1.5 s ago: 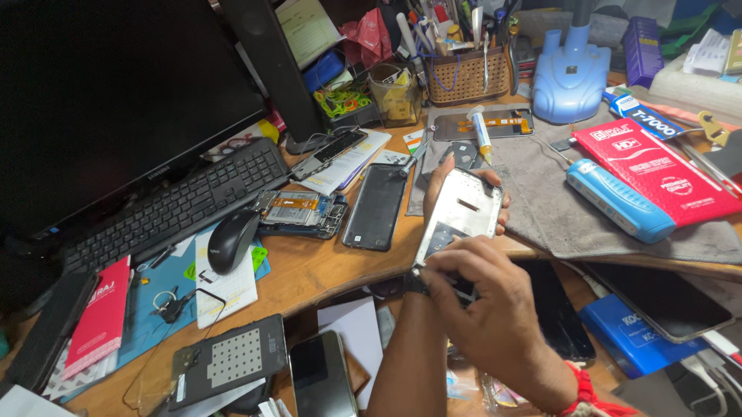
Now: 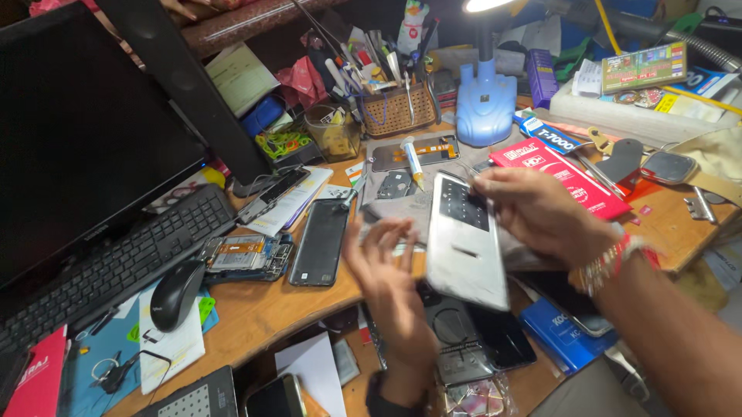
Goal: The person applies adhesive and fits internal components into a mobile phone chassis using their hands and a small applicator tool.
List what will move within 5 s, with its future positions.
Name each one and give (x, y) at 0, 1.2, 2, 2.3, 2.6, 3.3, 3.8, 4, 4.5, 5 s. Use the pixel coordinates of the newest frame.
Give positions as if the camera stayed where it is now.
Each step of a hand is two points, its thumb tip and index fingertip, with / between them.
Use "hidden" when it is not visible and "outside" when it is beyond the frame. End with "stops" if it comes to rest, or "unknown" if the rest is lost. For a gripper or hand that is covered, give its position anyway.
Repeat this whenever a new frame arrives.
silver phone chassis: (466, 241) (418, 224) (421, 226) (420, 226) (416, 224) (416, 229) (418, 230) (415, 229) (416, 245) (414, 242)
small metal blade tool: hidden (371, 199) (373, 203) (371, 201) (366, 202) (373, 207) (363, 220) (365, 220) (382, 186) (384, 190)
left hand: (382, 283)/(358, 216) (354, 216)/(388, 187) (354, 213)/(391, 185) (352, 214)/(388, 183) (349, 215)/(387, 185) (347, 219)/(388, 187) (354, 218)/(395, 193) (348, 217)/(400, 193) (366, 198)/(402, 183) (369, 194)/(405, 174)
right hand: (482, 178)/(471, 186) (383, 207)/(380, 192) (383, 210)/(380, 199) (380, 208)/(379, 198) (376, 210)/(375, 199) (385, 214)/(380, 206) (377, 225)/(373, 214) (383, 219)/(373, 210) (393, 191)/(391, 184) (392, 196)/(390, 182)

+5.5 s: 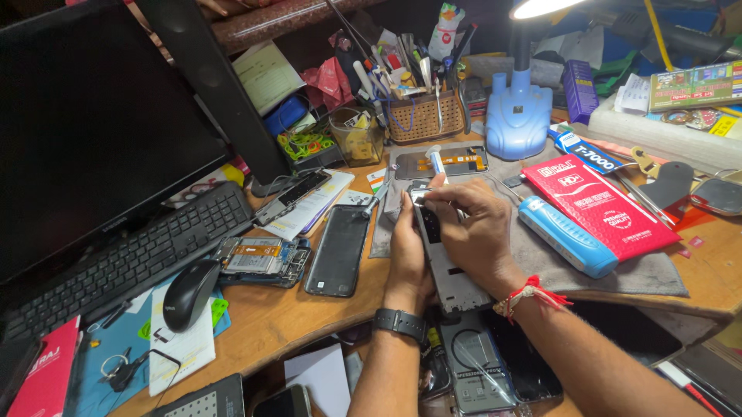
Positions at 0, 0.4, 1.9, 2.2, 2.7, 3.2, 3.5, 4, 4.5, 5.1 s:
small metal blade tool: (422, 199) (422, 199) (424, 194) (421, 189) (423, 201) (427, 187) (427, 187) (423, 220) (433, 293) (436, 183)
left hand: (402, 193)/(444, 175) (406, 193)/(448, 179) (405, 191)/(442, 190) (405, 191)/(440, 191) (405, 188)/(441, 184) (410, 188)/(433, 186) (409, 187)/(434, 186) (406, 185)/(453, 179) (405, 186)/(454, 182) (414, 189)/(445, 192)
right hand: (435, 203)/(429, 194) (435, 203)/(430, 194) (437, 199)/(433, 191) (433, 192)/(434, 184) (439, 210)/(431, 200) (440, 189)/(440, 181) (439, 188)/(438, 179) (437, 225)/(432, 218) (447, 294)/(440, 285) (446, 188)/(444, 177)

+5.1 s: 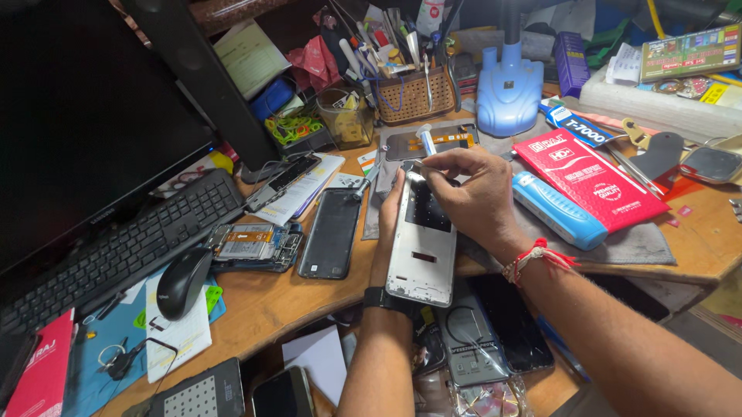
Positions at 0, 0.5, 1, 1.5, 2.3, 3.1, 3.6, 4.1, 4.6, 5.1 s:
silver phone chassis: (425, 235) (428, 241) (424, 246) (424, 247) (427, 249) (427, 247) (425, 250) stops
small metal blade tool: (419, 167) (413, 170) (419, 163) (420, 172) (423, 170) (423, 195) (422, 186) stops
left hand: (398, 174)/(430, 176) (400, 171)/(425, 170) (408, 169)/(444, 185) (408, 174)/(441, 183) (410, 173)/(439, 190) (410, 169)/(443, 186) (406, 172)/(438, 189) (408, 172)/(438, 187) (408, 175)/(438, 188) (408, 176)/(440, 194)
right hand: (429, 171)/(427, 160) (423, 175)/(422, 167) (427, 169)/(430, 159) (428, 181)/(429, 171) (435, 179)/(433, 167) (444, 205)/(431, 199) (439, 193)/(428, 190) (438, 195)/(427, 191) (434, 187)/(429, 181) (435, 185)/(429, 176)

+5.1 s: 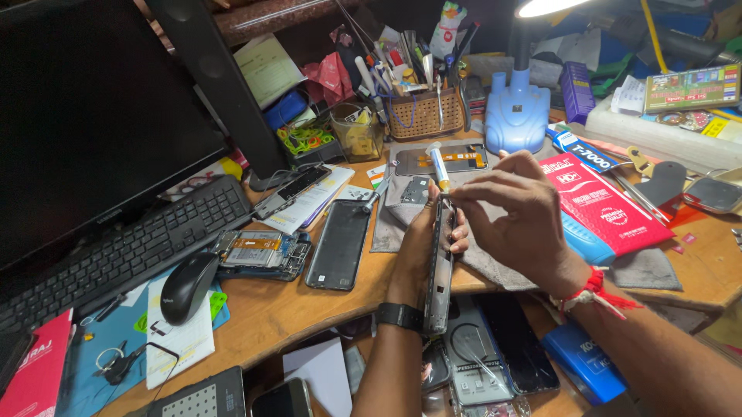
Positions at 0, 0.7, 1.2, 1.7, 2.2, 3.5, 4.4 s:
silver phone chassis: (441, 265) (436, 255) (436, 258) (434, 260) (430, 260) (418, 265) (421, 265)
small metal blade tool: (448, 196) (445, 177) (454, 175) (444, 188) (446, 184) (417, 197) (413, 195)
left hand: (426, 187)/(457, 206) (425, 188)/(459, 204) (425, 188)/(459, 205) (426, 188)/(460, 205) (423, 185)/(452, 209) (397, 194)/(420, 197) (396, 194)/(417, 196)
right hand: (458, 197)/(454, 188) (457, 176)/(457, 171) (468, 182)/(459, 174) (458, 192)/(445, 191) (461, 177)/(452, 172) (428, 193)/(427, 183) (425, 196)/(423, 189)

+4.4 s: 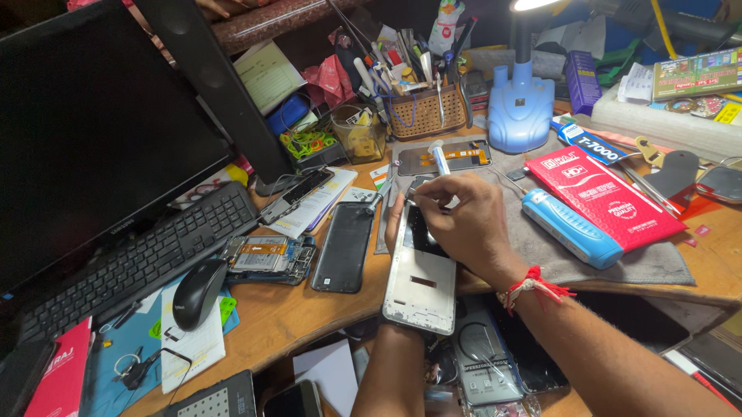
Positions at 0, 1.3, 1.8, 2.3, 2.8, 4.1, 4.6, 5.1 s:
silver phone chassis: (423, 266) (421, 255) (422, 259) (426, 262) (433, 263) (441, 265) (441, 269) (431, 269)
small metal blade tool: (410, 198) hidden (593, 274) (458, 185) (430, 211) (427, 210) (419, 207) (432, 203)
left hand: (396, 196)/(417, 198) (389, 198)/(427, 208) (389, 199)/(426, 208) (391, 198)/(431, 208) (394, 198)/(433, 195) (396, 203)/(432, 200) (403, 203)/(446, 197) (397, 197)/(430, 192)
right hand: (422, 199)/(420, 191) (543, 259)/(551, 260) (601, 263)/(599, 263) (466, 174)/(459, 170) (429, 205)/(433, 194) (435, 208)/(436, 198) (425, 206)/(427, 188) (437, 202)/(436, 191)

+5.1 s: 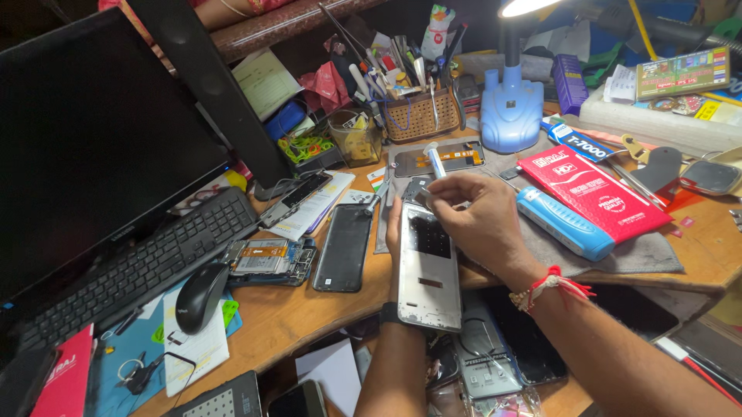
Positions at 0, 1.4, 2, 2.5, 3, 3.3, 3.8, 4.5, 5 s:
small metal blade tool: (429, 200) (418, 202) (410, 211) (420, 215) (409, 216) (417, 230) (407, 233) (413, 218) (421, 218)
left hand: (393, 197)/(426, 192) (397, 201)/(425, 204) (395, 200)/(433, 194) (389, 193)/(438, 201) (397, 197)/(433, 199) (399, 200)/(433, 204) (396, 200)/(428, 203) (401, 201)/(440, 212) (400, 201)/(441, 209)
right hand: (434, 200)/(432, 189) (427, 201)/(429, 189) (417, 217)/(420, 198) (430, 218)/(440, 196) (414, 222)/(427, 194) (423, 228)/(439, 203) (417, 235)/(432, 206) (421, 220)/(434, 192) (425, 217)/(444, 193)

